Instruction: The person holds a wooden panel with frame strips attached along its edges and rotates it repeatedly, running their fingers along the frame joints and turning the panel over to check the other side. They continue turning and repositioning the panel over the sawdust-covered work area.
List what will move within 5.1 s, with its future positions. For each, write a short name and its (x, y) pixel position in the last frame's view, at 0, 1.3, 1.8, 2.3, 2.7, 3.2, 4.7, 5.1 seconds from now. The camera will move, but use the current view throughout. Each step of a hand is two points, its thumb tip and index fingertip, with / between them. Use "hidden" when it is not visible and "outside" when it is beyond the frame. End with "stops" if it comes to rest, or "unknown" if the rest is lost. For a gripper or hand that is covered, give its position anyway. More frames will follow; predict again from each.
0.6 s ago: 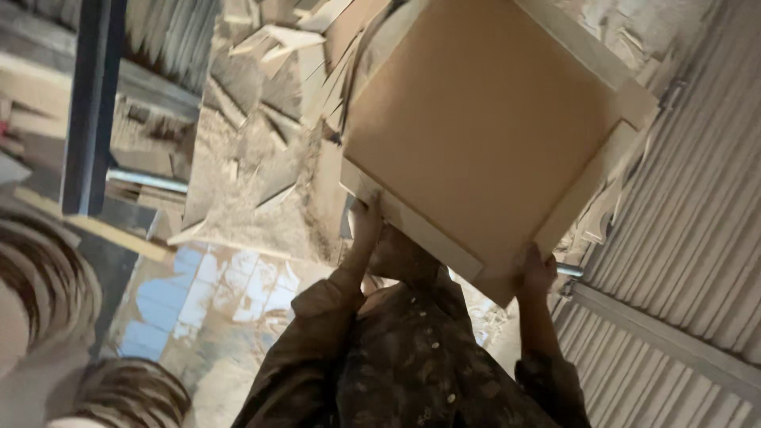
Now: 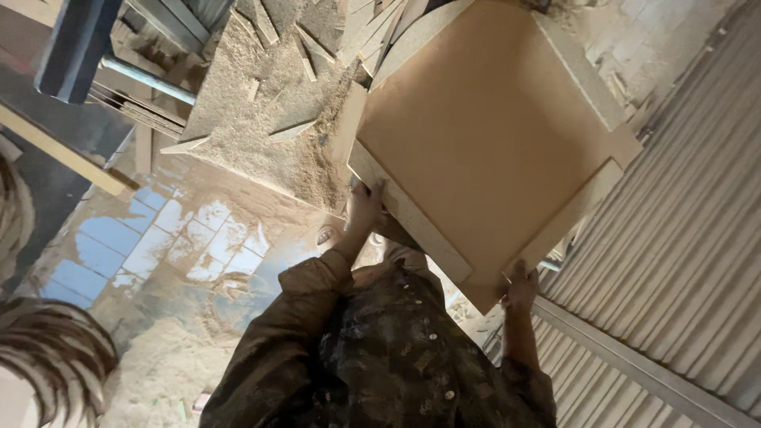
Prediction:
arched wooden panel with frame strips: (487, 140) (480, 157) (477, 146) (476, 143) (488, 111) (483, 140) (483, 132) (496, 114)
left hand: (384, 177)/(379, 180) (375, 154)/(367, 169) (380, 130)/(367, 144) (390, 146)/(378, 155) (402, 104)/(387, 115) (384, 139)/(371, 153) (383, 119)/(371, 135) (395, 89)/(382, 107)
right hand: (523, 254)/(521, 249) (498, 264)/(496, 256) (482, 254)/(484, 249) (462, 247)/(462, 242) (465, 212)/(463, 214) (453, 251)/(453, 244) (454, 228)/(451, 225) (458, 212)/(458, 208)

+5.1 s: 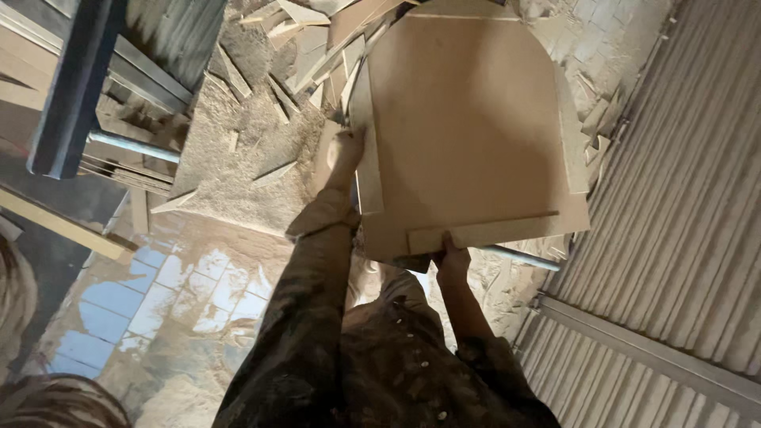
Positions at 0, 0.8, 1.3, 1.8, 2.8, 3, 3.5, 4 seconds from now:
arched wooden panel with frame strips: (466, 128) (459, 160) (461, 148) (455, 161) (453, 160) (454, 147) (480, 78) (487, 100)
left hand: (367, 120)/(358, 138) (349, 196)/(342, 203) (343, 160)/(339, 172) (333, 159)/(327, 171) (355, 209)/(355, 227) (353, 192)/(358, 205) (372, 109)/(374, 127) (379, 126)/(378, 145)
right hand: (447, 227)/(447, 223) (486, 256)/(480, 250) (474, 242)/(467, 238) (455, 256)/(446, 255) (422, 251)/(417, 242) (426, 233)/(421, 231) (442, 156)/(434, 157) (456, 178)/(447, 174)

